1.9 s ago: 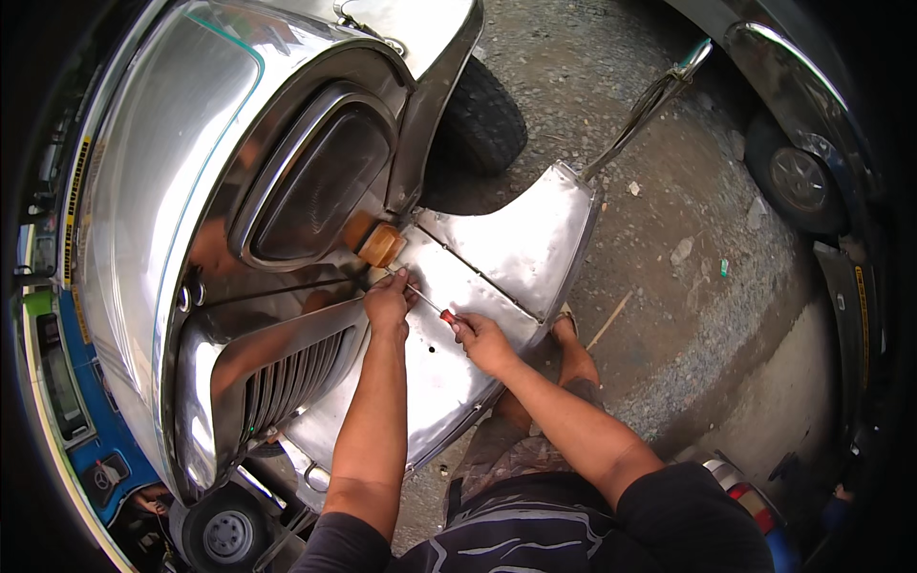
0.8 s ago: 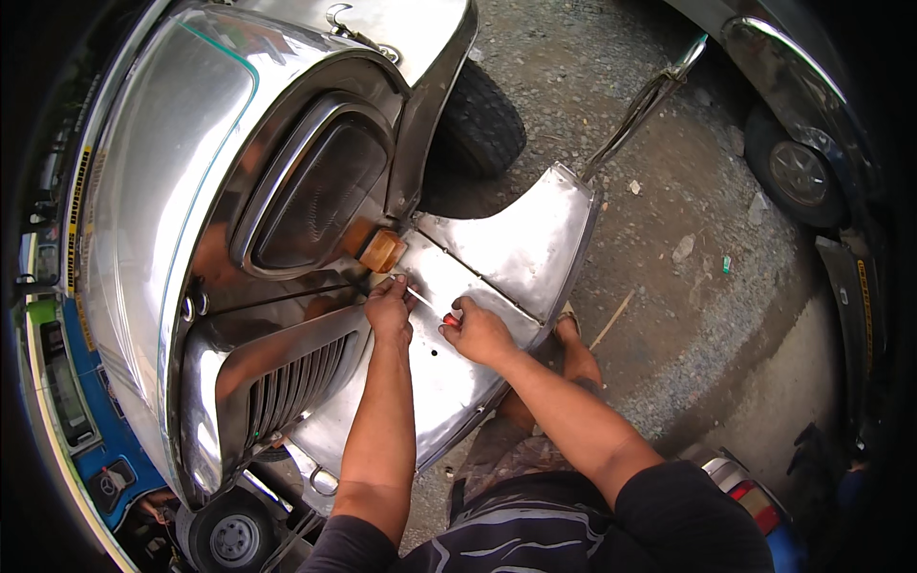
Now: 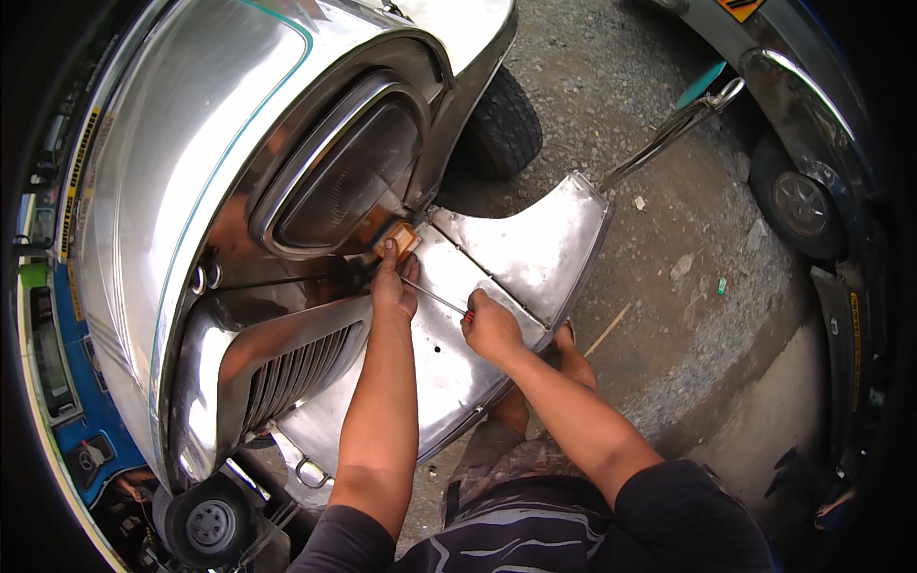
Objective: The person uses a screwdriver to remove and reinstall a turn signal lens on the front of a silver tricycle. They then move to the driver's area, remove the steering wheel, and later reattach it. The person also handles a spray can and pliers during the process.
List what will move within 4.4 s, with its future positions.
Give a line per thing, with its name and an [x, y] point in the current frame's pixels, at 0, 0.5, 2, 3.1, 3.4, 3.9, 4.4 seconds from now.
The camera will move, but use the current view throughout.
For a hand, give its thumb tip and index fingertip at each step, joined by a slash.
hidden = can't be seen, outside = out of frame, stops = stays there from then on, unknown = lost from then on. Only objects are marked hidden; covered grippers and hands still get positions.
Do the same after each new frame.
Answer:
red-handled screwdriver: [451, 307] [479, 318] hidden hidden hidden hidden [495, 298]
amber turn signal lens: [398, 241] [423, 275] [444, 321] stops
left hand: [389, 239]/[396, 246] [412, 273]/[421, 281] [391, 251]/[402, 249] [399, 248]/[406, 244] [399, 248]/[406, 244] [398, 248]/[406, 246] [408, 296]/[402, 293]
right hand: [469, 321]/[476, 310] [491, 337]/[500, 325] [418, 244]/[414, 235] [415, 240]/[412, 234] [414, 240]/[411, 235] [414, 240]/[410, 232] [568, 295]/[563, 273]

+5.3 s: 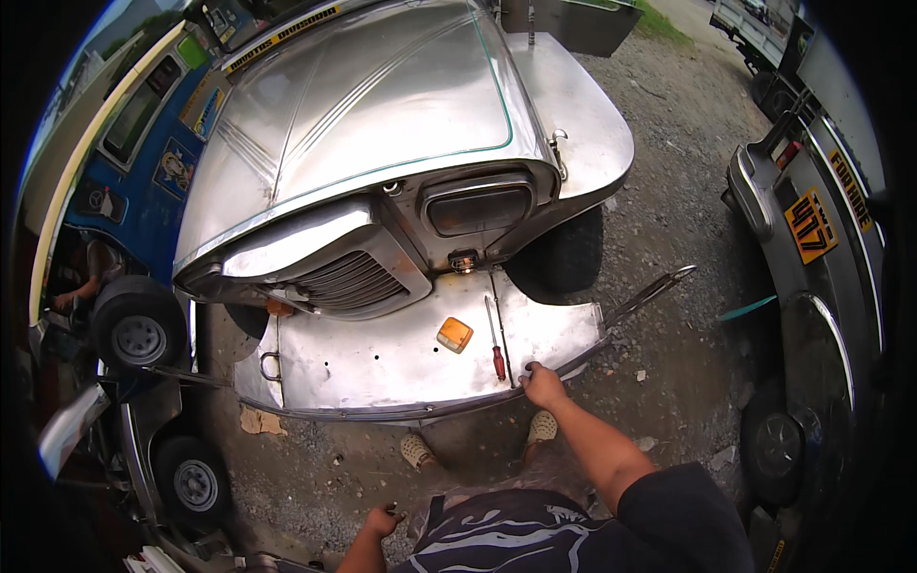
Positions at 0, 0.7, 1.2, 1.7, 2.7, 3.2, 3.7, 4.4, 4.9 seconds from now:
red-handled screwdriver: [496, 345] [419, 400] [293, 358] [291, 351] [289, 349] [288, 351] [278, 357] stops
left hand: [407, 515]/[393, 506] [321, 434]/[321, 421] [293, 333]/[300, 329] [298, 320]/[304, 319] [306, 324]/[308, 326] [304, 323]/[309, 322] [291, 328]/[296, 325] [289, 320]/[295, 316] [292, 319]/[295, 316]
right hand: [521, 378]/[530, 370] [431, 422]/[444, 414] [305, 372]/[311, 371] [299, 361]/[302, 362] [298, 361]/[306, 359] [298, 363]/[310, 361] [287, 368]/[291, 369] [286, 358]/[289, 361] [290, 358]/[291, 362]

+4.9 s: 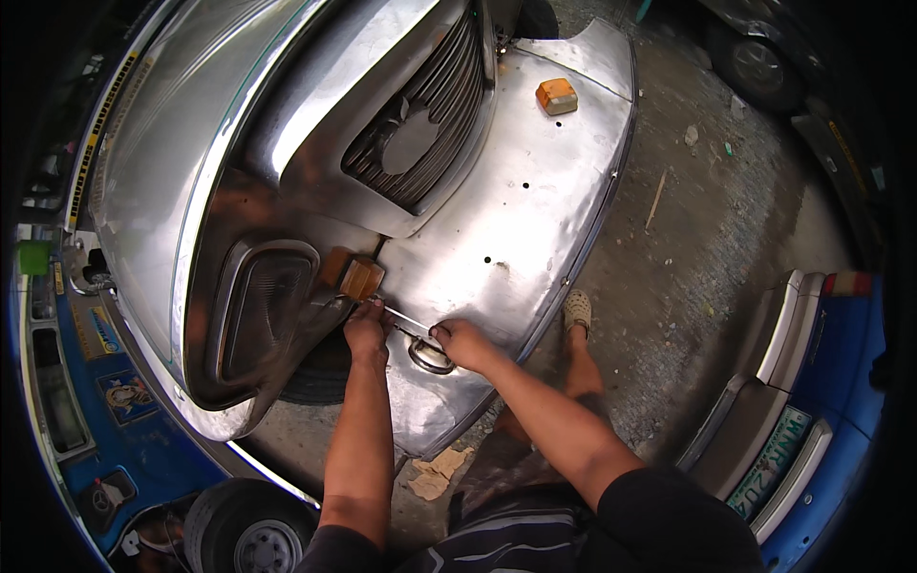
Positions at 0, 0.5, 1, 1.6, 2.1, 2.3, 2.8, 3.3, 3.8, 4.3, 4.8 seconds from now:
red-handled screwdriver: [420, 327] [420, 328] [417, 333] [418, 328] [420, 325] [415, 326] [442, 322] [471, 310] [475, 282] [448, 260] [472, 280]
amber turn signal lens: [361, 279] [361, 279] [361, 279] [361, 279] [361, 279] [361, 279] [363, 277] [383, 291] [391, 300] [385, 316] [362, 281]
left hand: [378, 300]/[375, 299] [385, 299]/[388, 302] [383, 302]/[385, 303] [385, 298]/[389, 298] [386, 302]/[388, 297] [381, 297]/[382, 293] [358, 281]/[364, 276] [379, 297]/[389, 290] [390, 307]/[396, 299] [388, 322]/[394, 313] [365, 286]/[373, 280]
right hand: [431, 330]/[435, 337] [434, 340]/[441, 334] [425, 342]/[428, 349] [435, 339]/[446, 334] [430, 336]/[441, 326] [431, 347]/[440, 334] [459, 339]/[468, 328] [486, 328]/[496, 320] [483, 304]/[495, 294] [448, 292]/[454, 267] [381, 289]/[395, 270]

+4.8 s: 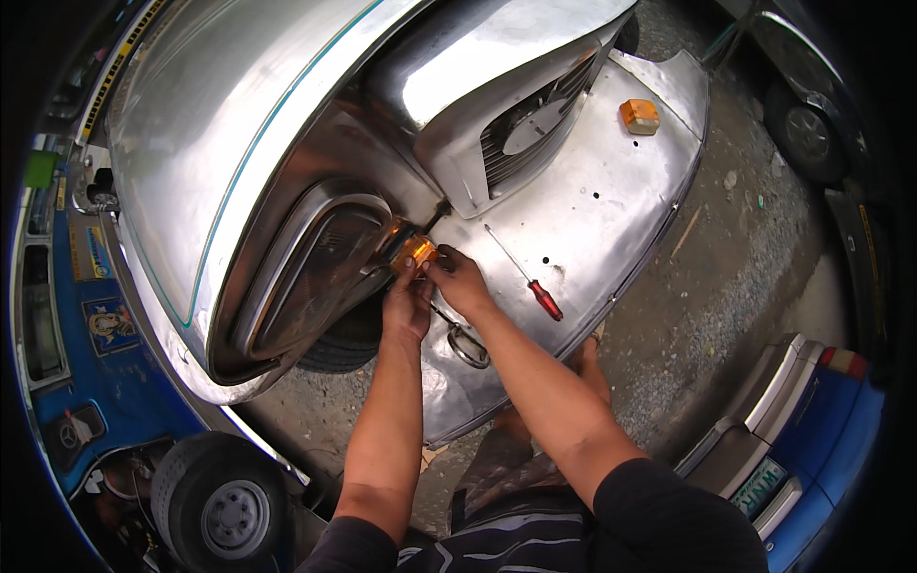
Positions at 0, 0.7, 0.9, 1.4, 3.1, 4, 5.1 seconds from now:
left hand: [409, 259]/[415, 254] [405, 255]/[417, 251] [404, 256]/[417, 252] [413, 262]/[419, 256] [387, 259]/[410, 263] [384, 262]/[409, 254] [382, 270]/[414, 264]
right hand: [425, 265]/[440, 248] [419, 258]/[434, 244] [421, 259]/[434, 245] [431, 263]/[444, 247] [411, 259]/[427, 252] [401, 271]/[431, 254] [405, 267]/[433, 255]

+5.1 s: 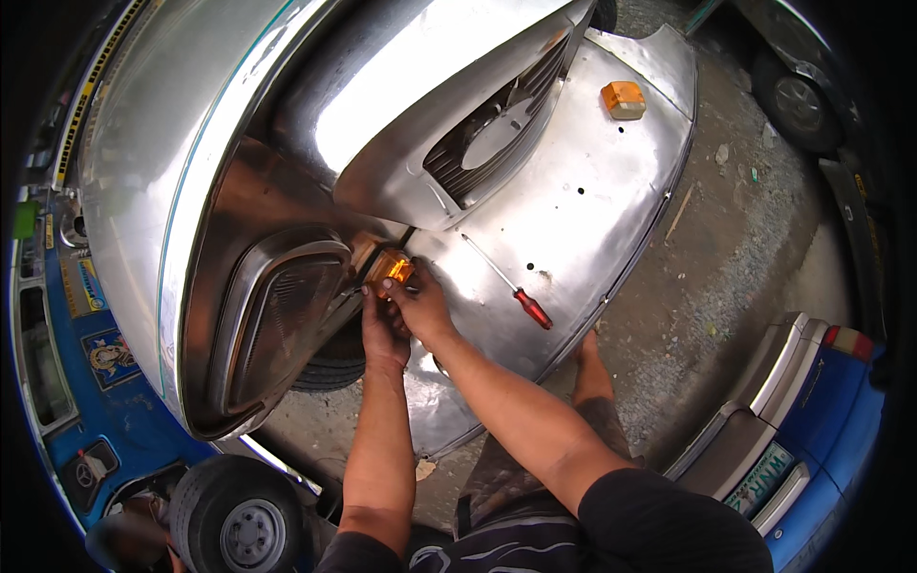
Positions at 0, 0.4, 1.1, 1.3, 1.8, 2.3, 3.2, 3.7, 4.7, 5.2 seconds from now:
amber turn signal lens: [394, 271] [393, 269] [400, 267] [400, 269] [400, 265] [400, 294] [417, 280] [417, 281] [397, 274] [390, 272]
left hand: [361, 290]/[394, 279] [354, 282]/[380, 279] [343, 296]/[368, 280] [349, 299]/[373, 281] [350, 295]/[372, 277] [382, 305]/[391, 302] [422, 300]/[417, 288] [421, 304]/[413, 290] [380, 285]/[398, 289] [356, 283]/[385, 285]
right hand: [383, 285]/[413, 267] [379, 284]/[417, 256] [374, 294]/[400, 266] [378, 298]/[403, 270] [377, 295]/[407, 262] [404, 297]/[409, 265] [434, 283]/[426, 259] [433, 283]/[426, 259] [398, 275]/[409, 251] [440, 312]/[438, 276]

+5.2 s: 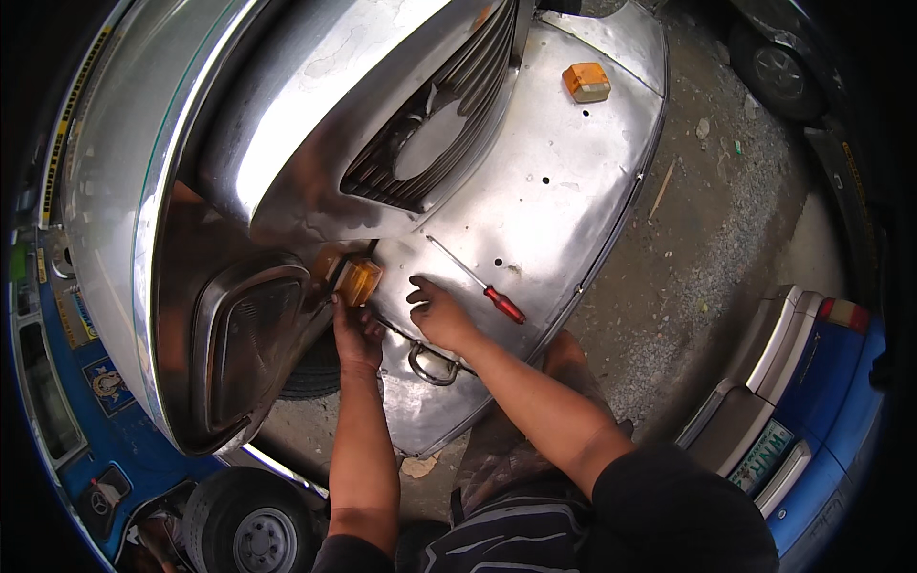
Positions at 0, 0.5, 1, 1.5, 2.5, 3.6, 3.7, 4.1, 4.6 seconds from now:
red-handled screwdriver: [479, 281] [479, 281] [478, 284] [536, 369] [502, 376] [441, 346] [439, 346] [435, 343] [426, 341]
left hand: [331, 293]/[359, 292] [307, 287]/[344, 288] [357, 358]/[352, 334] [441, 375]/[436, 369] [400, 372]/[401, 361] [374, 304]/[375, 308] [372, 303]/[373, 307] [368, 298]/[369, 300] [367, 299]/[369, 298]
right hand: [415, 314]/[411, 278] [441, 325]/[437, 298] [504, 312]/[506, 293] [549, 391]/[550, 363] [540, 391]/[537, 367] [465, 364]/[467, 349] [464, 364]/[465, 349] [458, 365]/[460, 349] [446, 364]/[449, 347]

